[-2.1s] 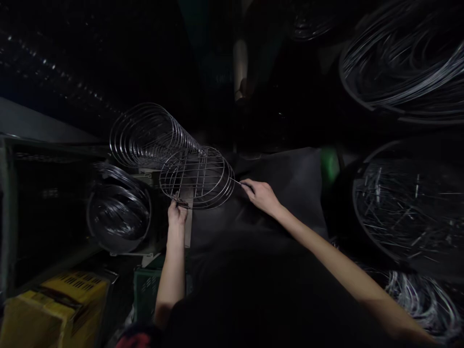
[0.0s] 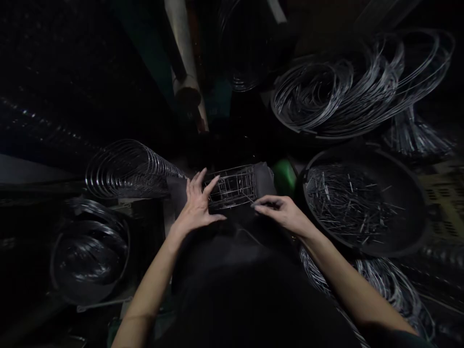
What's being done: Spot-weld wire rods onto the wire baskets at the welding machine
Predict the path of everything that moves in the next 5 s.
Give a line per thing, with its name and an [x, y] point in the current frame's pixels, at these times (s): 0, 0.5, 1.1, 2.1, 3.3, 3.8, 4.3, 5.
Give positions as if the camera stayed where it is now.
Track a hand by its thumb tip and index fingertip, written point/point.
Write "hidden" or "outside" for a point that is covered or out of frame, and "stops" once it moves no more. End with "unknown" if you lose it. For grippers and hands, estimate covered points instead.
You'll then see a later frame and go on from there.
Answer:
oval wire basket: [231, 188] [224, 187] [229, 187] [220, 191] [219, 195] [211, 197] [228, 185] [220, 180]
short wire rods: [254, 203] [235, 195] hidden hidden hidden hidden hidden hidden
left hand: [227, 216]/[217, 174] [218, 199]/[200, 174] [211, 180]/[207, 174] [226, 217]/[201, 170] [211, 189]/[208, 185] [210, 209]/[193, 180] [221, 203]/[210, 165] [207, 199]/[183, 161]
right hand: [255, 207]/[252, 207] [242, 201]/[237, 191] [236, 180]/[237, 183] [222, 187]/[235, 180] [216, 191]/[212, 172] [242, 195]/[240, 179] [264, 216]/[258, 212] [269, 207]/[263, 203]

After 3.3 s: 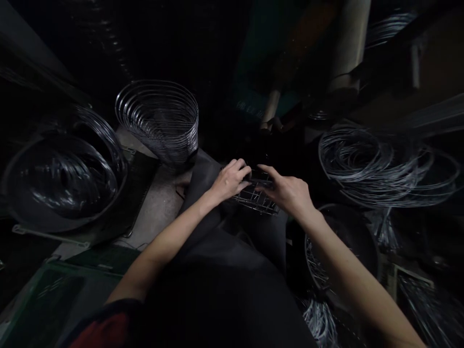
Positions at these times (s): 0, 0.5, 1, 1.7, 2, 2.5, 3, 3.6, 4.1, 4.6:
oval wire basket: [257, 190] [264, 190] [280, 187] [275, 179] [276, 174] [278, 165] [278, 152] [271, 157] [268, 149] [272, 146]
short wire rods: hidden hidden hidden hidden [288, 196] [278, 164] [282, 152] [277, 154] hidden hidden
left hand: [251, 182]/[250, 176] [254, 200]/[256, 165] [264, 200]/[275, 160] [256, 189]/[259, 141] [260, 188]/[275, 163] [259, 179]/[271, 148] [259, 169]/[275, 137] [256, 172]/[269, 140] [256, 161]/[271, 128] [258, 153]/[272, 120]
right hand: [259, 186]/[263, 166] [297, 204]/[293, 188] [274, 229]/[268, 222] [288, 223]/[279, 217] [293, 202]/[284, 198] [278, 181]/[268, 173] [281, 170]/[273, 164] [274, 171]/[267, 166] [275, 158]/[268, 153] [278, 147]/[273, 140]

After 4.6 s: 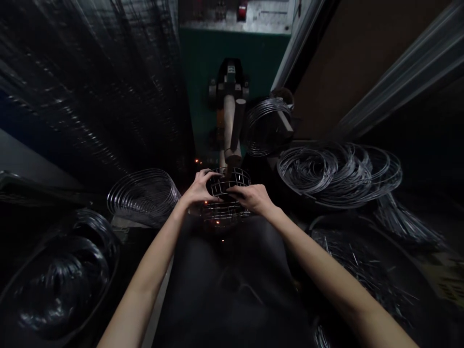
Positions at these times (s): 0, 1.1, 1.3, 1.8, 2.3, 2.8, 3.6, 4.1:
oval wire basket: [228, 194] [225, 183] [223, 181] [219, 201] [230, 203] [227, 199] stops
short wire rods: hidden hidden hidden [249, 214] [232, 200] [231, 197] hidden hidden
left hand: [220, 203]/[220, 177] [217, 192]/[209, 160] [211, 198]/[194, 167] [210, 214]/[200, 184] [227, 219]/[226, 193] [228, 216]/[225, 190] [226, 209]/[224, 184] [226, 203]/[223, 180]
right hand: [230, 194]/[227, 190] [253, 181]/[247, 184] [271, 216]/[264, 223] [257, 231]/[252, 221] [235, 219]/[228, 211] [238, 214]/[228, 209] [236, 205]/[228, 200] [234, 200]/[227, 195]

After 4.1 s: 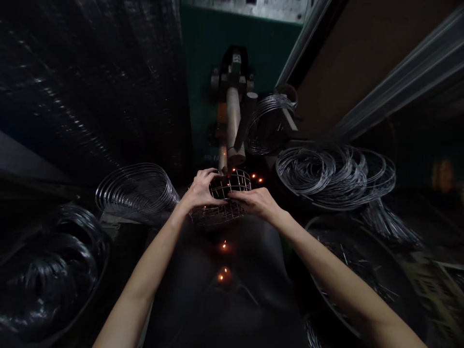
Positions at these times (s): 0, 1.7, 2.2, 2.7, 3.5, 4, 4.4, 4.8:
oval wire basket: [223, 196] hidden [229, 216] [227, 216] [239, 205] [232, 201] [233, 194] [230, 190]
short wire rods: hidden hidden hidden [318, 249] [252, 226] [228, 197] [231, 191] [230, 187]

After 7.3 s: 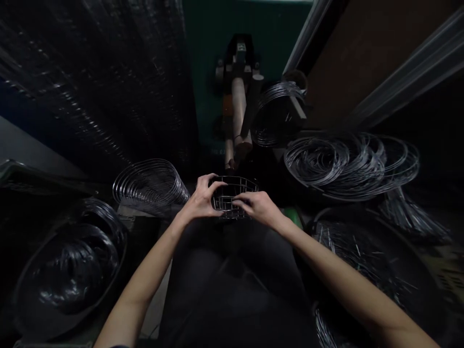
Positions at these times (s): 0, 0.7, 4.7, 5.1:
oval wire basket: [233, 197] [240, 191] [242, 221] [242, 221]
short wire rods: hidden hidden [347, 247] [271, 239]
left hand: [225, 211]/[227, 184] [231, 205]/[230, 180] [239, 220]/[238, 194] [233, 236]/[230, 194]
right hand: [235, 203]/[232, 200] [243, 204]/[233, 196] [342, 238]/[342, 237] [272, 245]/[274, 241]

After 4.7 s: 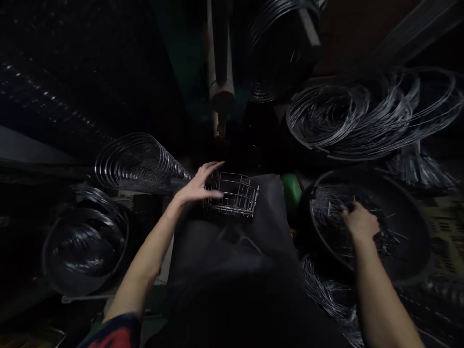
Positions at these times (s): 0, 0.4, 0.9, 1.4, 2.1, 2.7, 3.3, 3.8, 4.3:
oval wire basket: [231, 193] [232, 193] [227, 174] [221, 161] [220, 154] [220, 150] [216, 141] [218, 139] [209, 158]
short wire rods: [344, 207] [264, 207] [234, 199] [231, 184] hidden hidden hidden hidden hidden
left hand: [227, 194]/[227, 164] [224, 209]/[218, 166] [223, 193]/[220, 161] [217, 180]/[211, 152] [218, 172]/[211, 140] [216, 160]/[209, 128] [213, 144]/[205, 114] [203, 158]/[182, 122] [203, 175]/[180, 138]
right hand: [339, 199]/[340, 197] [264, 214]/[267, 209] [232, 192]/[225, 183] [226, 176]/[217, 171] [229, 163]/[220, 159] [227, 150]/[219, 144] [227, 131]/[228, 129] [271, 166]/[260, 167] [257, 193]/[254, 182]

